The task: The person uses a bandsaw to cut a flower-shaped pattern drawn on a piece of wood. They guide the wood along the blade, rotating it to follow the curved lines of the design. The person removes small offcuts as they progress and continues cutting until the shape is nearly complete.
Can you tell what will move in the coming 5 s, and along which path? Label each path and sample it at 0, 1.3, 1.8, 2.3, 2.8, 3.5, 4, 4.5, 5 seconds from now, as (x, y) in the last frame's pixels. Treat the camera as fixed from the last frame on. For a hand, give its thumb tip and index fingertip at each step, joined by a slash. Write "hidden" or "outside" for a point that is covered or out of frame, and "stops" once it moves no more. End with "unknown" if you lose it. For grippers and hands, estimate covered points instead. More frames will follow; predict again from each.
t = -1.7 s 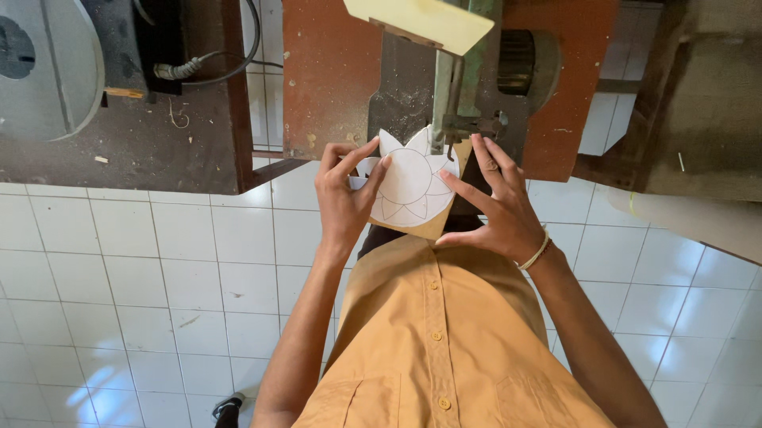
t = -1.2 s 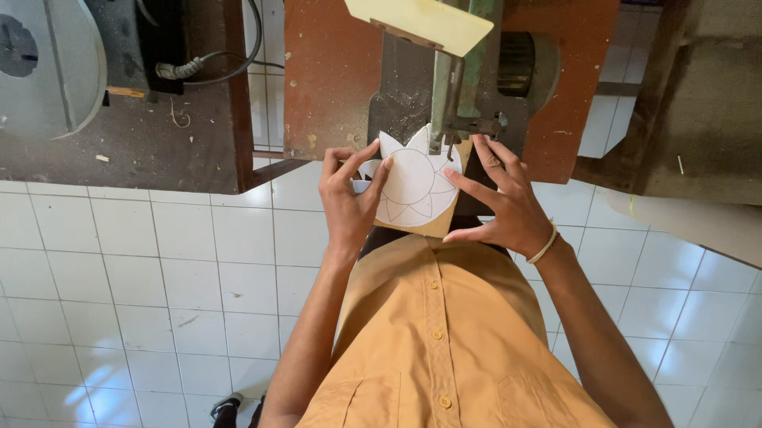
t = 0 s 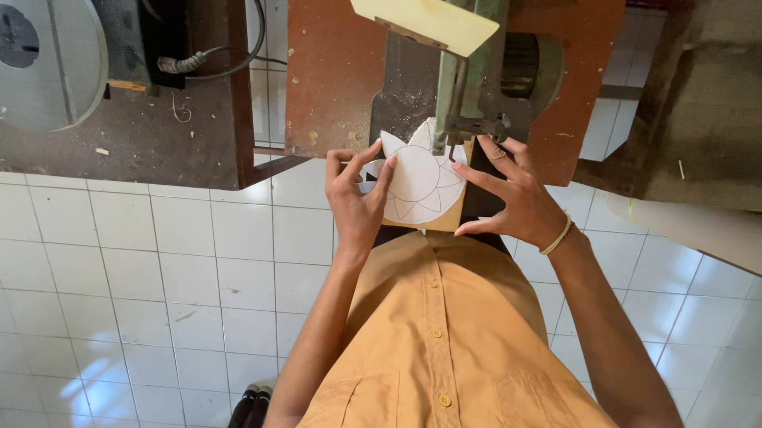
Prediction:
wooden board with white flower pattern: (416, 177) (417, 174) (418, 173) (418, 171) (419, 179) (418, 188) (413, 202) (449, 251) (451, 274)
left hand: (394, 161)/(378, 139) (395, 161)/(377, 141) (395, 158)/(377, 139) (396, 156)/(378, 137) (396, 166)/(379, 146) (392, 174)/(378, 150) (390, 184)/(379, 161) (421, 266)/(404, 257) (404, 236)/(393, 219)
right hand: (457, 227)/(456, 171) (463, 223)/(459, 165) (463, 222)/(460, 162) (462, 221)/(460, 162) (464, 228)/(458, 171) (447, 245)/(451, 191) (436, 262)/(447, 211) (481, 266)/(511, 219) (473, 252)/(458, 220)

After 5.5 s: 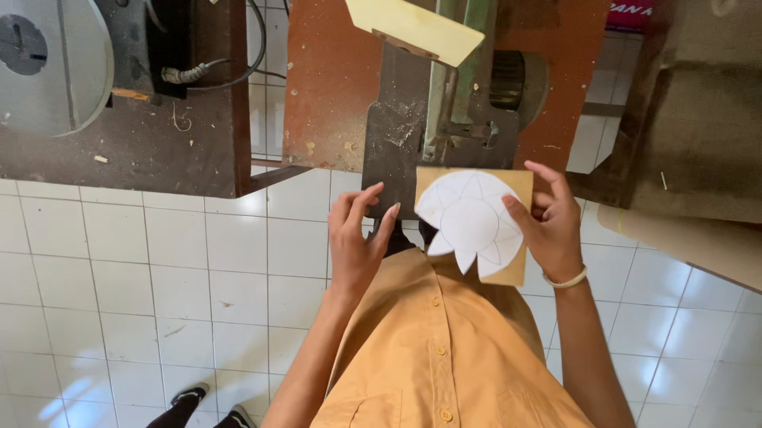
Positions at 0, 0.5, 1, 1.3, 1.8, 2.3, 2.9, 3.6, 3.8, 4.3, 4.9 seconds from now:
wooden board with white flower pattern: (472, 222) (466, 196) (462, 194) (462, 193) (461, 193) (459, 190) (449, 196) (449, 192) stops
left hand: (396, 206)/(382, 184) (408, 179)/(406, 165) (412, 180)/(407, 156) (410, 177)/(408, 154) (408, 173)/(407, 148) (405, 165)/(406, 141) (399, 165)/(407, 140) (400, 162)/(407, 136) stops
right hand: (510, 200)/(530, 163) (494, 175)/(523, 141) (487, 165)/(518, 150) (490, 161)/(519, 147) (490, 160)/(518, 150) (495, 162)/(518, 149) (474, 219)/(513, 179) stops

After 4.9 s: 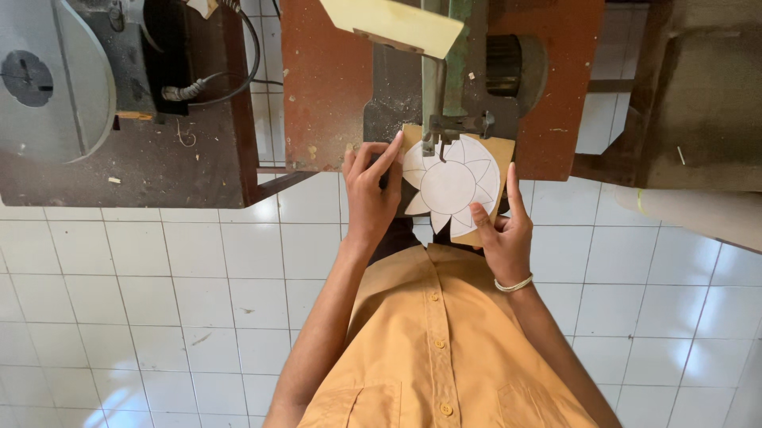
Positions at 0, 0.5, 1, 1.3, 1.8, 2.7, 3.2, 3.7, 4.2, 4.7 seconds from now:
left hand: (398, 156)/(402, 132) (398, 155)/(403, 129) (400, 153)/(403, 128) (399, 151)/(402, 126) (401, 150)/(404, 125) (398, 144)/(404, 119) (399, 141)/(405, 116) (398, 137)/(406, 114) (397, 133)/(406, 113) (400, 129)/(409, 112)
right hand: (480, 208)/(514, 172) (481, 206)/(514, 172) (480, 206)/(509, 174) (482, 206)/(508, 177) (483, 217)/(507, 181) (474, 216)/(504, 181) (473, 215)/(505, 179) (468, 214)/(505, 174) (466, 213)/(506, 174) (460, 213)/(504, 173)

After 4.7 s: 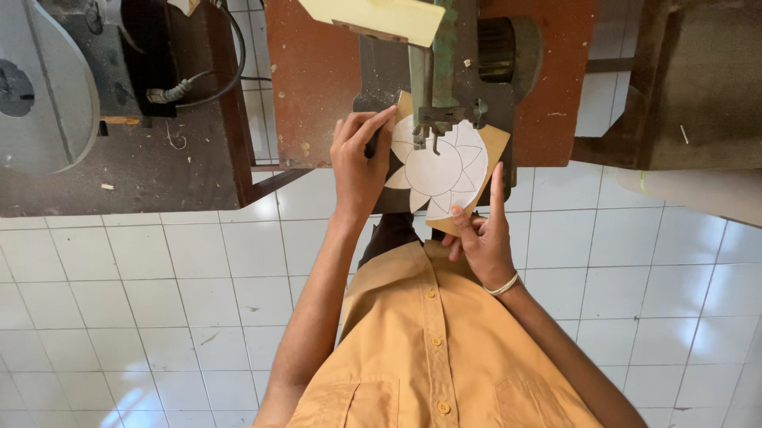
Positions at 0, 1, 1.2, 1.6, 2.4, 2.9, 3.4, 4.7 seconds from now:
wooden board with white flower pattern: (439, 164) (439, 162) (439, 161) (440, 168) (453, 199) (420, 221) (452, 212) (452, 191)
small wood offcut with white paper: hidden hidden hidden hidden (388, 152) (388, 152) (355, 141) (343, 138)
left hand: (389, 123)/(397, 105) (390, 127)/(395, 106) (389, 126)/(393, 105) (383, 138)/(385, 118) (369, 151)/(363, 138) (358, 218)/(369, 230) (362, 142)/(353, 134) (395, 190)/(382, 166)
right hand: (455, 207)/(499, 163) (451, 204)/(497, 163) (451, 205)/(498, 164) (453, 214)/(500, 171) (483, 234)/(511, 185) (457, 249)/(469, 204) (487, 238)/(482, 230) (474, 218)/(477, 220)

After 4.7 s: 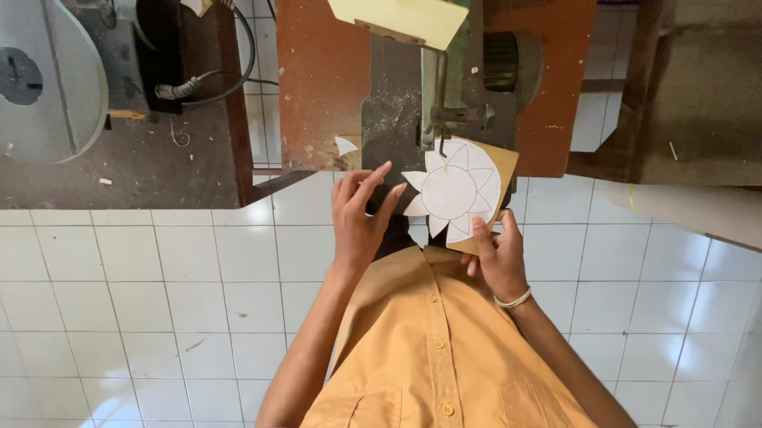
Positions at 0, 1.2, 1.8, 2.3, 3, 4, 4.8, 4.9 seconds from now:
wooden board with white flower pattern: (456, 191) (455, 176) (450, 180) (450, 176) (445, 180) (452, 176) (455, 171) (456, 170)
left hand: (402, 187)/(390, 162) (400, 158)/(400, 155) (397, 156)/(399, 152) (397, 153)/(398, 149) (395, 153)/(396, 147) (401, 152)/(400, 148) stops
right hand: (477, 218)/(479, 221) (481, 205)/(478, 224) (472, 211)/(471, 234) (471, 207)/(467, 228) (460, 212)/(457, 233) (472, 207)/(471, 230) (477, 203)/(476, 224) (480, 203)/(478, 223)

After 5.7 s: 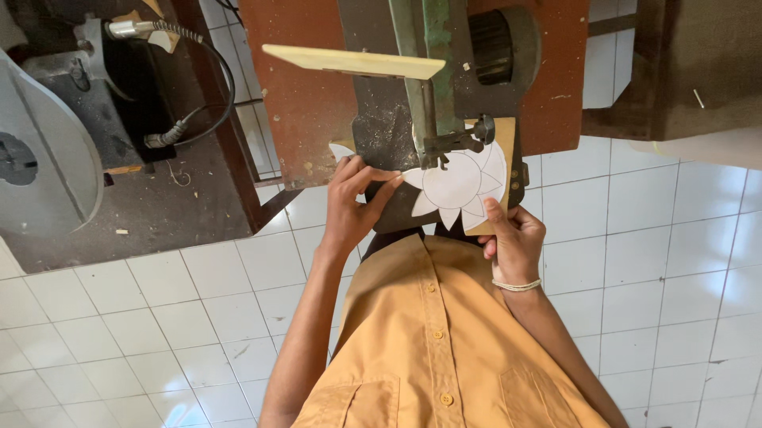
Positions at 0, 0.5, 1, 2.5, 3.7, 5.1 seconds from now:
right hand: (490, 201)/(494, 224) (486, 208)/(490, 231) (483, 207)/(486, 232) (484, 208)/(483, 230) (477, 209)/(477, 233) (471, 211)/(470, 235)

